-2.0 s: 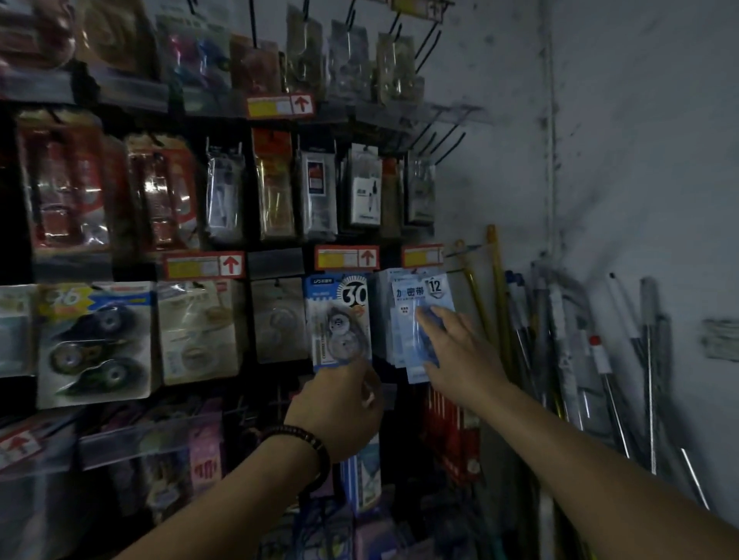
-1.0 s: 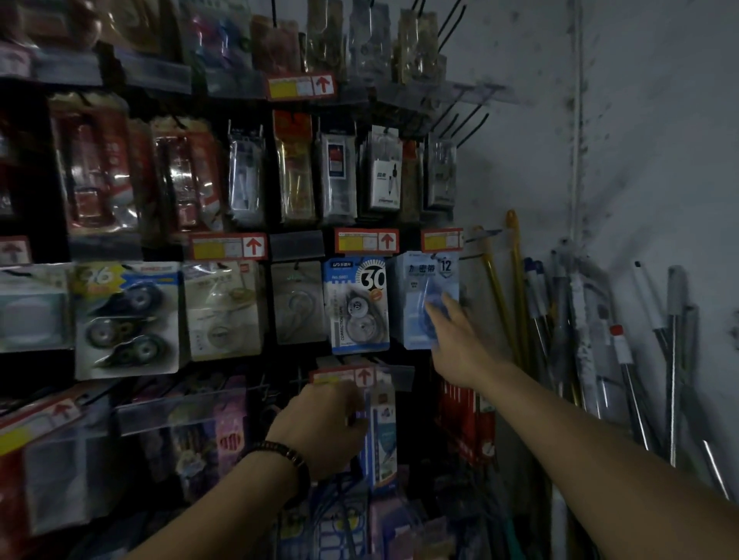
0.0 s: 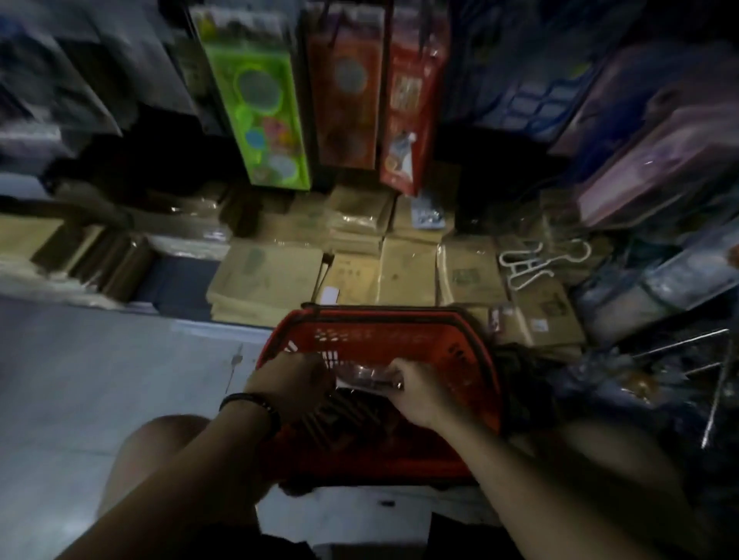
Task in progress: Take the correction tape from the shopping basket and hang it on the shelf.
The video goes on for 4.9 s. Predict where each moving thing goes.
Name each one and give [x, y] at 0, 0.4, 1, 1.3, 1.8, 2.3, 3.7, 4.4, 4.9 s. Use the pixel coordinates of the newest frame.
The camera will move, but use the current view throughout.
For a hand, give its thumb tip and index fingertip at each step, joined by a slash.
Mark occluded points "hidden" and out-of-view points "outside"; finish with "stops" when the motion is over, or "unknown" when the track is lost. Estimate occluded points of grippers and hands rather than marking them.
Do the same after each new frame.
yellow-blue 96 correction tape pack: hidden hidden hidden hidden hidden [401, 356] outside hidden hidden
left hand: [332, 380]/[331, 380] [339, 374]/[338, 356] [348, 383]/[344, 364] [347, 383]/[344, 367] [350, 368]/[344, 367] [346, 346]/[333, 345] outside unknown
right hand: [385, 391]/[382, 380] [367, 387]/[381, 375] [370, 354]/[372, 363] [370, 352]/[374, 360] [377, 354]/[371, 361] [379, 372]/[380, 375] outside unknown

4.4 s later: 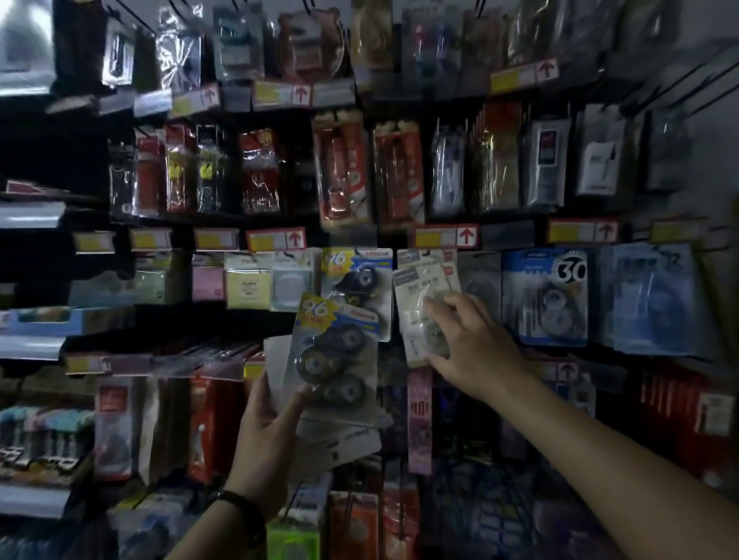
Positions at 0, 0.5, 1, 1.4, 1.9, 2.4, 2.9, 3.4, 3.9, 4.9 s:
white correction tape pack: [425, 314] [427, 296] [426, 297] [419, 288] stops
yellow-blue 96 correction tape pack: [335, 360] [331, 341] [340, 341] [342, 337] [339, 326] [353, 292] [354, 294] [349, 288] [349, 288] hidden
yellow-blue 96 correction tape pack: [318, 430] [315, 407] [323, 411] [319, 406] [291, 373] [251, 358] [266, 350] [322, 350] [332, 360] [346, 292]
left hand: [310, 383]/[298, 356] [304, 364]/[292, 337] [314, 364]/[304, 340] [316, 361]/[304, 337] [299, 361]/[272, 339] [253, 356]/[220, 338] [265, 354]/[252, 331] [288, 348]/[303, 337] [304, 349]/[321, 339] [324, 383]/[331, 348]
right hand: [422, 352]/[428, 296] [424, 334]/[433, 281] [421, 320]/[424, 280] [345, 397]/[352, 306] [346, 372]/[346, 291] [365, 335]/[356, 263] [365, 331]/[351, 266] [339, 355]/[328, 318] [349, 396]/[322, 304] [344, 334]/[350, 263]

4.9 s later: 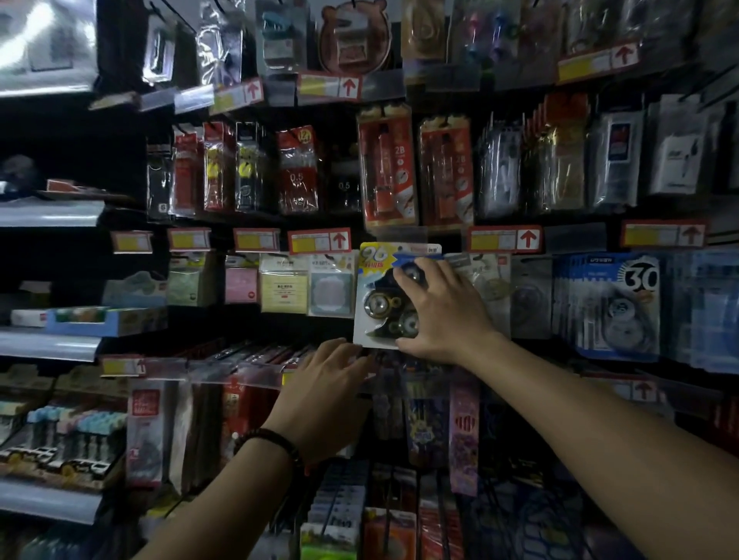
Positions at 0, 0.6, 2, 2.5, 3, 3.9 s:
left hand: [375, 396]/[380, 357] [389, 424]/[392, 402] outside unknown
right hand: [394, 343]/[399, 266] [410, 342]/[407, 278] outside unknown

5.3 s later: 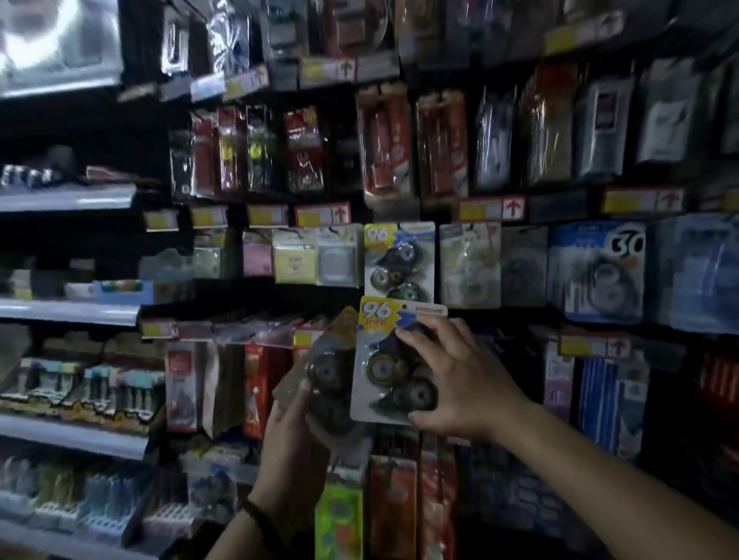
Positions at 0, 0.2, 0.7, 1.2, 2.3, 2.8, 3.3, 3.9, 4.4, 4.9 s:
yellow-blue 96 correction tape pack: [398, 361] [397, 313] [393, 263] [398, 269] hidden hidden hidden hidden hidden hidden
yellow-blue 96 correction tape pack: [324, 379] [309, 343] [307, 304] [320, 305] [403, 271] [405, 272] hidden hidden hidden hidden
left hand: [313, 375]/[320, 372] [285, 347]/[285, 340] [293, 323]/[282, 309] [304, 323]/[289, 308] [358, 334]/[336, 316] [372, 355]/[368, 343] outside outside unknown
right hand: [407, 419]/[400, 327] [398, 359]/[394, 281] [395, 307]/[393, 241] [398, 306]/[393, 243] [408, 310]/[399, 244] [406, 312]/[397, 248] [387, 533]/[391, 503] outside unknown

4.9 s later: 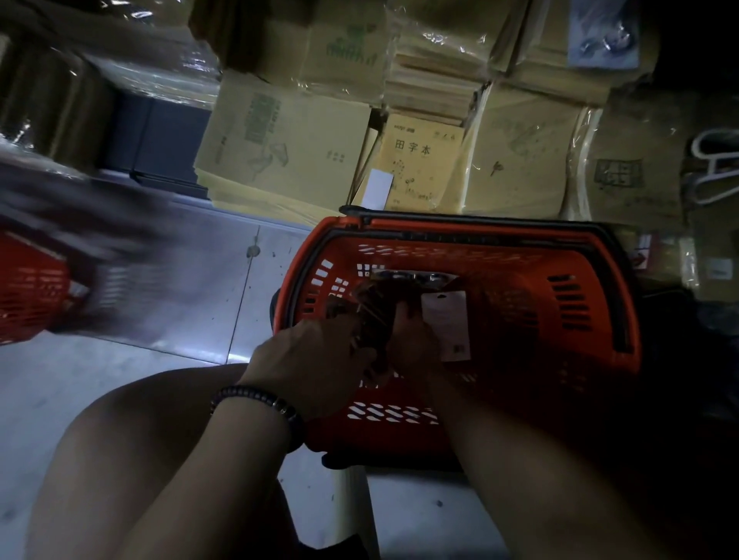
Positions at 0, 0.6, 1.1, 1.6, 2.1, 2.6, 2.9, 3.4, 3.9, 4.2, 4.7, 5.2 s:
yellow-blue 96 correction tape pack: hidden [395, 314] [471, 453] hidden hidden hidden hidden hidden hidden hidden hidden hidden
yellow-blue 96 correction tape pack: hidden [383, 323] [423, 418] hidden hidden hidden hidden hidden hidden hidden hidden hidden
left hand: [369, 345]/[360, 334] [369, 306]/[364, 318] [298, 297]/[425, 296] unknown
right hand: [390, 329]/[399, 300] [415, 330]/[401, 288] [490, 467]/[472, 392] unknown

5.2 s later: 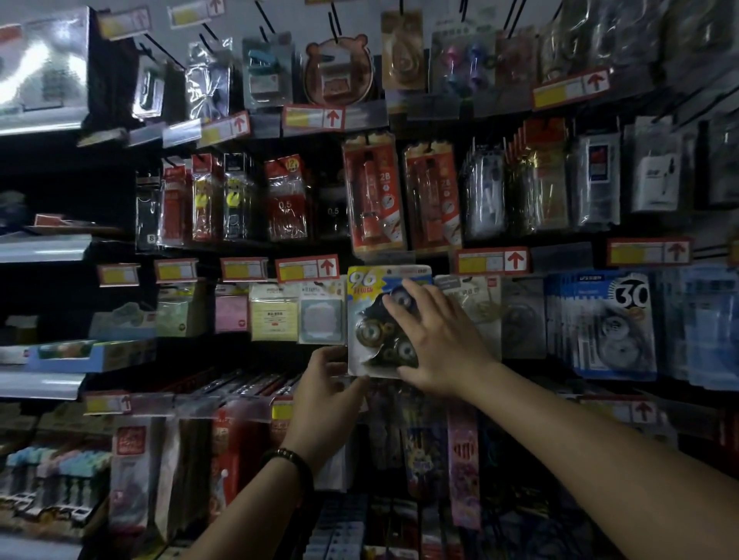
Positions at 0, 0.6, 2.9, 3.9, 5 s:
yellow-blue 96 correction tape pack: [389, 322] [395, 326] hidden hidden [395, 308]
yellow-blue 96 correction tape pack: hidden hidden outside outside [394, 400]
yellow-blue 96 correction tape pack: hidden hidden outside outside [294, 413]
left hand: [368, 372]/[350, 349] [375, 405]/[363, 382] outside outside [288, 421]/[284, 407]
right hand: [397, 373]/[392, 296] [406, 368]/[392, 298] outside outside [405, 464]/[392, 360]

